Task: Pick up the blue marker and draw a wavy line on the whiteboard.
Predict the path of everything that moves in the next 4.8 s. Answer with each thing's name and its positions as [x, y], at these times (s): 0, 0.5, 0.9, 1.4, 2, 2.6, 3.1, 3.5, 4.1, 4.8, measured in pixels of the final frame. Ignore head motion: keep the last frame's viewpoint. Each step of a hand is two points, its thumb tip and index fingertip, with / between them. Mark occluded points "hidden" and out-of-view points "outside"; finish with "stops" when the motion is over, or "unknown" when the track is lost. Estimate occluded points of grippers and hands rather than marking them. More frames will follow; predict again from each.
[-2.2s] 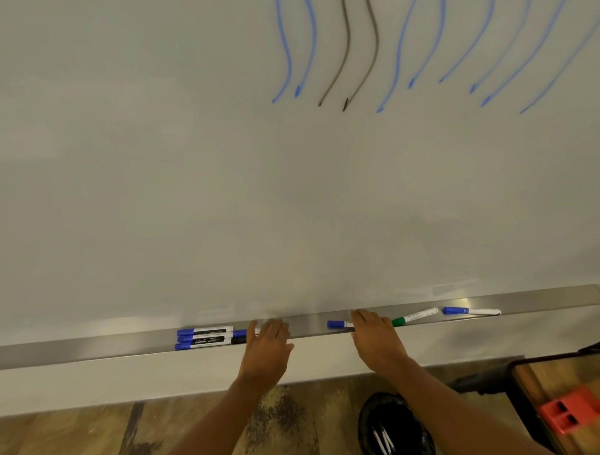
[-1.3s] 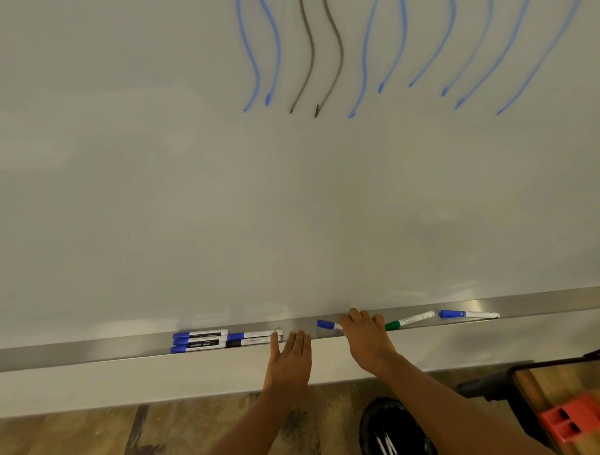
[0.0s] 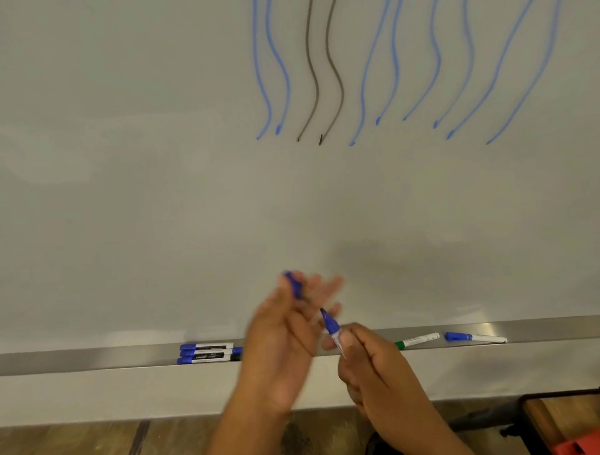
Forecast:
blue-capped white marker: [341, 345] [356, 340] [366, 235] outside outside [251, 112] outside [239, 118] [255, 177] [354, 316]
left hand: [286, 275]/[308, 276] [224, 236]/[239, 222] [99, 72]/[105, 46] outside outside outside outside outside outside [287, 240]/[310, 233]
right hand: [346, 334]/[326, 356] [352, 339]/[341, 328] [316, 228]/[317, 198] outside outside [219, 103]/[226, 93] outside [235, 106]/[235, 115] [234, 172]/[236, 146] [326, 326]/[334, 296]

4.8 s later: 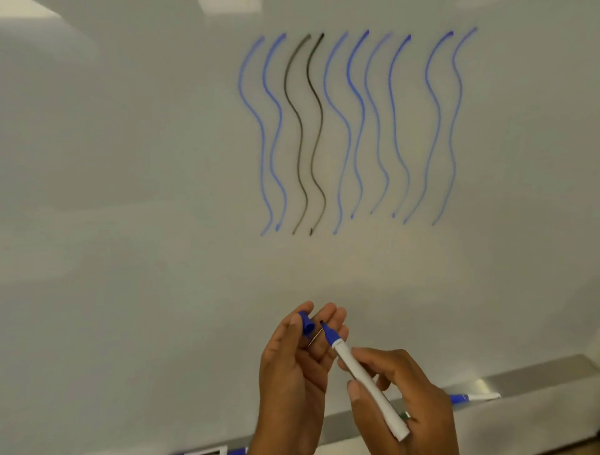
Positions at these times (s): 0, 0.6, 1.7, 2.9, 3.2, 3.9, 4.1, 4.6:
blue-capped white marker: [364, 379] [409, 402] [438, 416] outside outside hidden hidden hidden
left hand: [295, 317]/[311, 308] [358, 348]/[371, 337] [399, 398]/[398, 385] outside outside outside outside outside/[368, 425]
right hand: [343, 391]/[345, 362] [416, 402]/[404, 380] [451, 425]/[447, 416] outside outside outside outside [476, 415]/[466, 394]

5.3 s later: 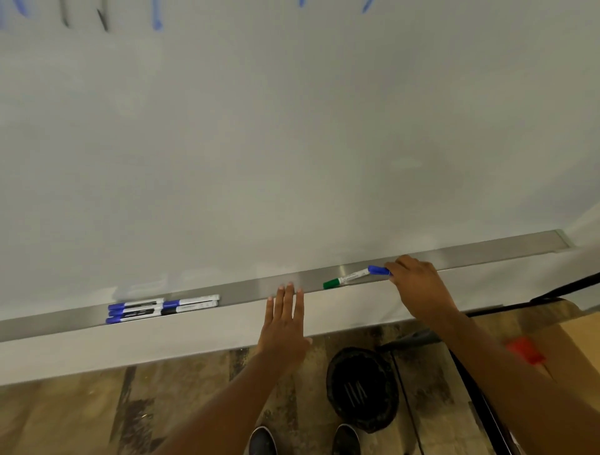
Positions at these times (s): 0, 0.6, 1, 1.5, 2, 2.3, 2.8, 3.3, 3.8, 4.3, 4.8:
blue marker with blue-banded end: [391, 272] [309, 302] [239, 277] [158, 228] [124, 252] outside hidden hidden [34, 121] hidden outside
left hand: [314, 333]/[297, 287] [270, 258]/[299, 250] [192, 222]/[231, 220] [110, 185]/[146, 179] outside outside unknown
right hand: [396, 283]/[386, 270] [300, 285]/[285, 282] [222, 249]/[200, 266] [117, 236]/[113, 243] [77, 249]/[68, 237] outside unknown

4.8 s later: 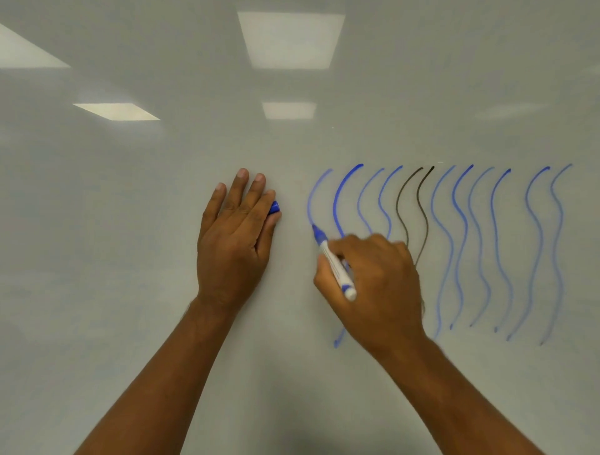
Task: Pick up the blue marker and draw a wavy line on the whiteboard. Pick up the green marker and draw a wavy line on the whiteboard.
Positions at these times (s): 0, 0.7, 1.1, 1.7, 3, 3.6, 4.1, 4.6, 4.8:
blue marker with blue-banded end: [335, 263] [363, 412] outside outside outside outside outside outside outside
left hand: [268, 212]/[257, 185] [243, 221]/[243, 203] [295, 371]/[303, 355] [384, 446]/[394, 421] outside outside outside outside outside
right hand: [340, 263]/[344, 273] [341, 407]/[343, 393] outside/[428, 421] outside outside outside outside outside outside

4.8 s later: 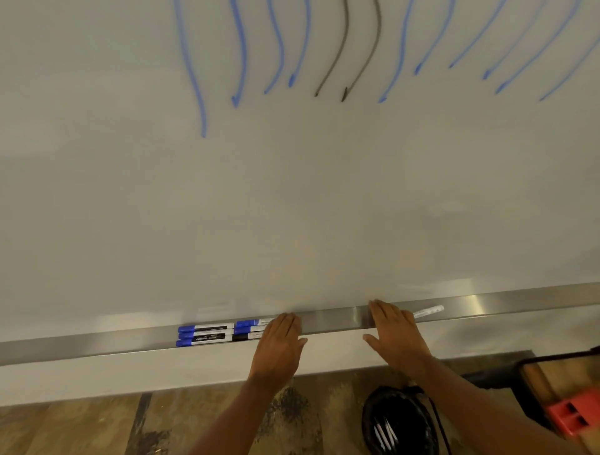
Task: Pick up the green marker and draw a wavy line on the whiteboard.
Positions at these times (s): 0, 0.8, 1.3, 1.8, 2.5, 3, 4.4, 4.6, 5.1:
green-capped white marker: [421, 313] [415, 318] [386, 312] [376, 324] [375, 343] [379, 304] [191, 110] [196, 175] hidden
left hand: [307, 345]/[299, 321] [346, 355]/[326, 320] [366, 309]/[362, 293] [346, 284]/[371, 280] [231, 223]/[256, 224] [227, 237]/[242, 221] outside outside outside
right hand: [366, 336]/[374, 304] [428, 327]/[409, 314] [386, 311]/[378, 309] [383, 307]/[364, 317] [382, 343]/[362, 352] [391, 311]/[368, 298] [155, 86]/[168, 97] [172, 154]/[180, 164] unknown

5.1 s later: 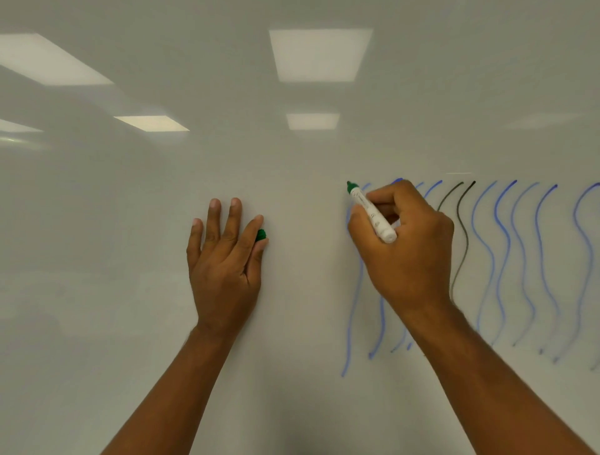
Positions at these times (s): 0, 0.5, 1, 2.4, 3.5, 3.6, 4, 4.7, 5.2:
green-capped white marker: [372, 213] [344, 306] [354, 404] outside outside outside outside outside hidden
left hand: [256, 238]/[249, 214] [257, 238]/[249, 213] [254, 237]/[246, 215] outside/[511, 454] outside outside outside outside outside
right hand: [361, 204]/[367, 206] [344, 306]/[352, 317] [344, 405]/[344, 399] outside outside outside outside outside outside

